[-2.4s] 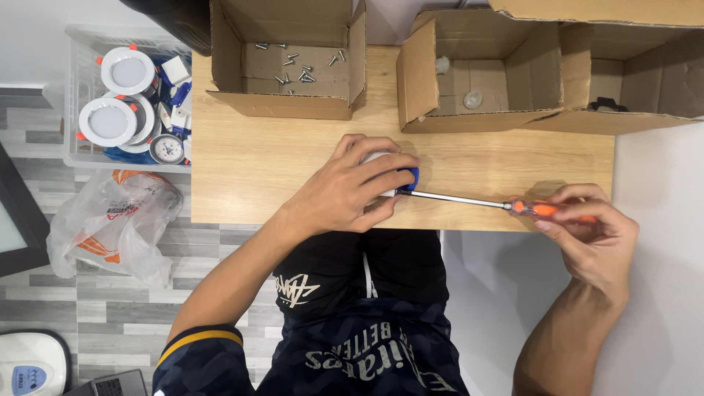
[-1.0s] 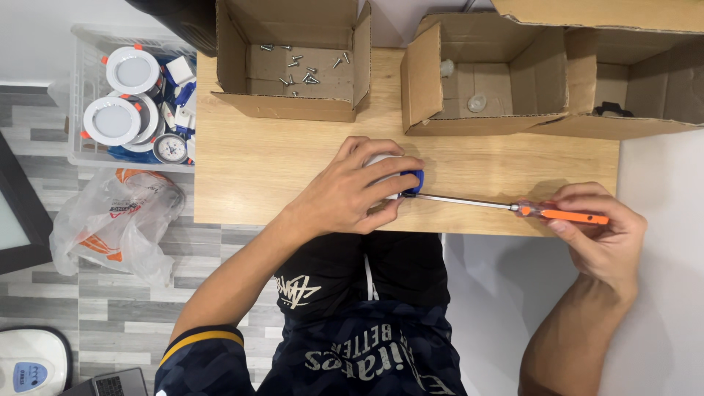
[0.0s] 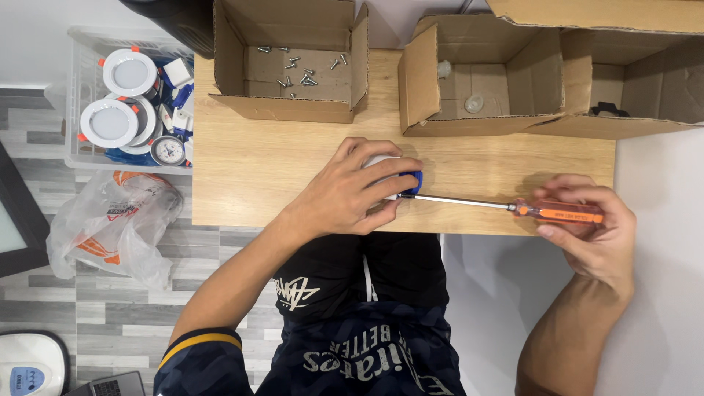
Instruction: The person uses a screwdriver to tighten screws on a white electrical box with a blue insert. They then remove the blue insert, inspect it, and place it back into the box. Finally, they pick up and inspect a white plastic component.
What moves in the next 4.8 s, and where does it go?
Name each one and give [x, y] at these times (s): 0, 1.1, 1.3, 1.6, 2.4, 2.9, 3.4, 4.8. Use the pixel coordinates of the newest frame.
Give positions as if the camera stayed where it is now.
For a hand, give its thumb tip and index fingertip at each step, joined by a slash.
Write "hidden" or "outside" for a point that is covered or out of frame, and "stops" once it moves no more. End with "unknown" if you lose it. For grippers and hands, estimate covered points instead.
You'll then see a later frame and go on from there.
orange-handled screwdriver: [508, 207] [506, 210] [508, 207] [506, 211] [505, 214] [505, 214] [510, 214] [529, 206]
left hand: [402, 196]/[416, 183] [403, 194]/[418, 182] [403, 195]/[417, 183] [401, 196]/[417, 183] [401, 197]/[416, 182] [400, 197]/[418, 182] [399, 196]/[416, 183] [305, 64]/[304, 52]
right hand: [540, 232]/[569, 202] [567, 209]/[548, 212] [551, 225]/[562, 207] [544, 240]/[567, 193] [568, 236]/[546, 204] [541, 236]/[568, 220] [548, 235]/[566, 224] [564, 234]/[593, 234]

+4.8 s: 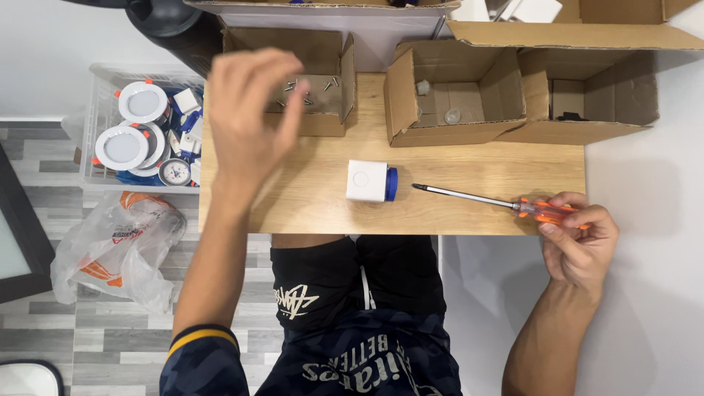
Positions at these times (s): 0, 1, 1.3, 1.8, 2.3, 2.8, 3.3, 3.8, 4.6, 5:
orange-handled screwdriver: [510, 205] [495, 217] [494, 219] [493, 219] [492, 218] [492, 221] [491, 215] [486, 208] [491, 206] [490, 213]
white electrical box: [366, 180] [374, 192] stops
left hand: [301, 76]/[301, 66] [398, 210]/[394, 191] [393, 209]/[394, 197] stops
right hand: [545, 228]/[570, 226] [545, 225]/[549, 217] [544, 227]/[547, 218] [543, 225]/[544, 217] [542, 223]/[543, 216] [544, 226]/[542, 219] [536, 225]/[545, 213] [537, 218]/[531, 194] [530, 221]/[554, 204] [539, 201]/[526, 207]

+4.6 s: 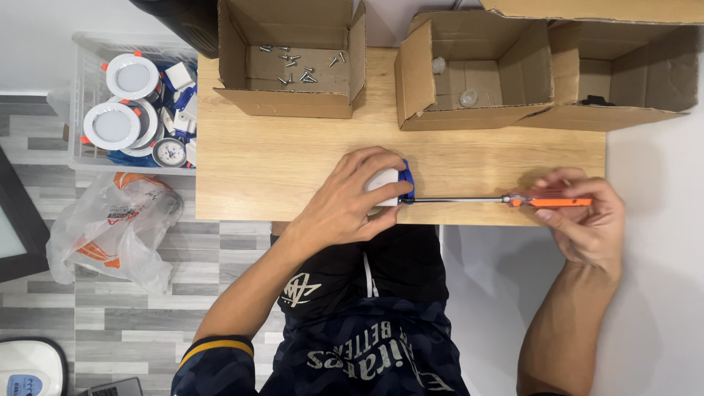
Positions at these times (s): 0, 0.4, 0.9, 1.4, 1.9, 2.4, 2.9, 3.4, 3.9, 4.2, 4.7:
right hand: [543, 216]/[570, 199] [554, 196]/[539, 200] [543, 222]/[562, 211] [555, 195]/[547, 194] [574, 204]/[570, 199] [578, 205]/[577, 203] [572, 208]/[568, 206] [543, 225]/[568, 200] [552, 220]/[560, 206] [538, 225]/[563, 210] [549, 212]/[557, 203]

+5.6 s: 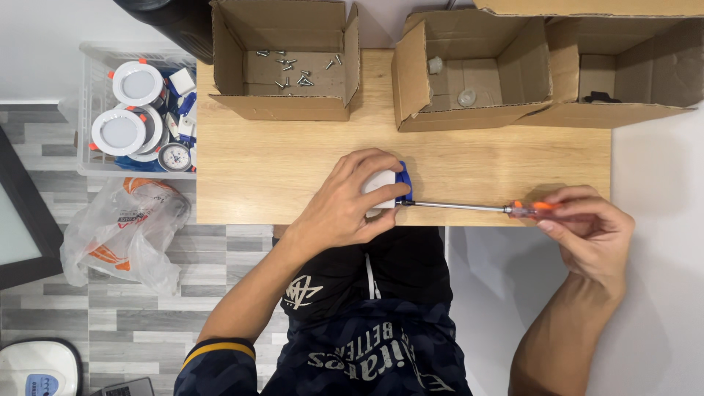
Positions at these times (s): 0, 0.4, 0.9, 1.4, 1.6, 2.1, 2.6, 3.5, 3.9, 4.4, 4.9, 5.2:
orange-handled screwdriver: [504, 209] [500, 214] [501, 211] [502, 218] [506, 215] [507, 203] [520, 222] [516, 201] [499, 185] [474, 170] [475, 177] [480, 176]
small silver screw: [399, 202] [398, 203] [399, 203] [401, 204] [405, 203] [416, 189] [426, 243] hidden hidden hidden hidden hidden
left hand: [399, 205]/[406, 192] [399, 205]/[406, 192] [401, 205]/[406, 192] [400, 206]/[405, 193] [400, 207]/[405, 194] [410, 229]/[410, 182] [424, 243]/[428, 240] [337, 200]/[326, 211] [295, 138]/[302, 137] [267, 79]/[285, 68] [356, 188]/[362, 169] [384, 168]/[385, 141]
right hand: [542, 222]/[554, 211] [539, 218]/[539, 199] [536, 231]/[555, 203] [542, 240]/[557, 237] [545, 241]/[562, 242] [550, 248]/[573, 251] [569, 282]/[594, 292] [558, 253]/[583, 249] [540, 229]/[564, 221] [507, 202]/[520, 196] [494, 203]/[508, 193] [409, 210]/[425, 155]

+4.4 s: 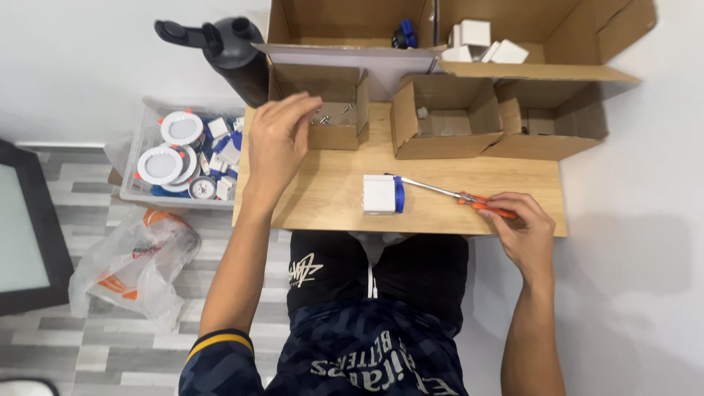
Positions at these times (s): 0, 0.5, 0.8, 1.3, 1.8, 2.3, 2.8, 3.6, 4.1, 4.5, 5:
white electrical box: [378, 194] [378, 194] [382, 195] [357, 176] [340, 168] stops
blue and black socket insert: [399, 195] [399, 195] [401, 194] [399, 200] [404, 200] [408, 205] [417, 208] [408, 213] [401, 209] [415, 198] [408, 192]
black gasket ring: hidden hidden hidden [392, 212] [398, 211] [403, 215] [409, 219] [479, 165] [539, 132] stops
left hand: [308, 114]/[321, 106] [364, 191]/[369, 175] [385, 177]/[385, 160] [352, 155]/[367, 150] [398, 163]/[404, 153] [415, 168]/[418, 165] [422, 170]/[424, 166] [507, 132]/[506, 128] [560, 113]/[548, 109] [445, 175]/[438, 157] [436, 193]/[416, 163]
right hand: [478, 211]/[487, 205] [468, 210]/[477, 201] [403, 213]/[414, 171] [398, 209]/[407, 167] [402, 204]/[414, 171] [404, 210]/[422, 174] [406, 216]/[429, 179] [406, 212]/[426, 185] [407, 220]/[422, 181] [404, 214]/[430, 181] [431, 192]/[434, 175]

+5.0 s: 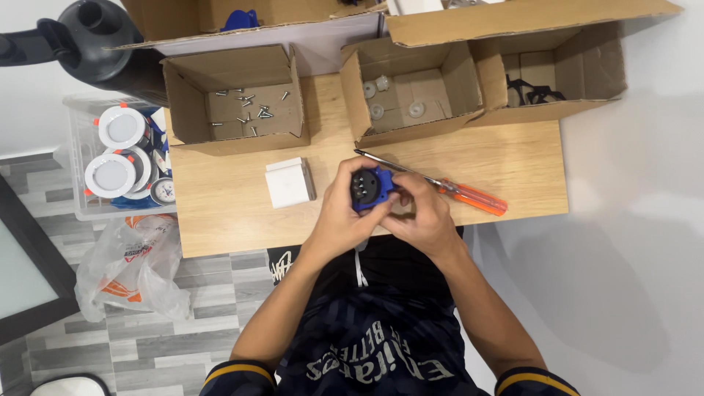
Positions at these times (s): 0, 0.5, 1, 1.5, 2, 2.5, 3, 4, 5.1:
orange-handled screwdriver: [436, 183] [437, 182] [441, 210] [427, 234] [429, 230] [423, 242] [427, 246] [422, 237] [419, 239]
blue and black socket insert: [372, 188] [354, 185] [354, 190] [357, 191] stops
left hand: [398, 200]/[371, 162] [385, 203]/[365, 165] [374, 195]/[364, 165] [368, 201]/[369, 165] [368, 200]/[369, 168] [365, 202]/[372, 179] [368, 205]/[372, 187] [366, 204]/[372, 182] [373, 200]/[371, 180]
right hand: [395, 193]/[395, 176] [419, 192]/[441, 174] [436, 217]/[436, 211] [435, 250]/[418, 233] [430, 243]/[416, 223] [429, 254]/[413, 234] [431, 255]/[412, 235] [427, 248]/[409, 231] [420, 254]/[405, 232]

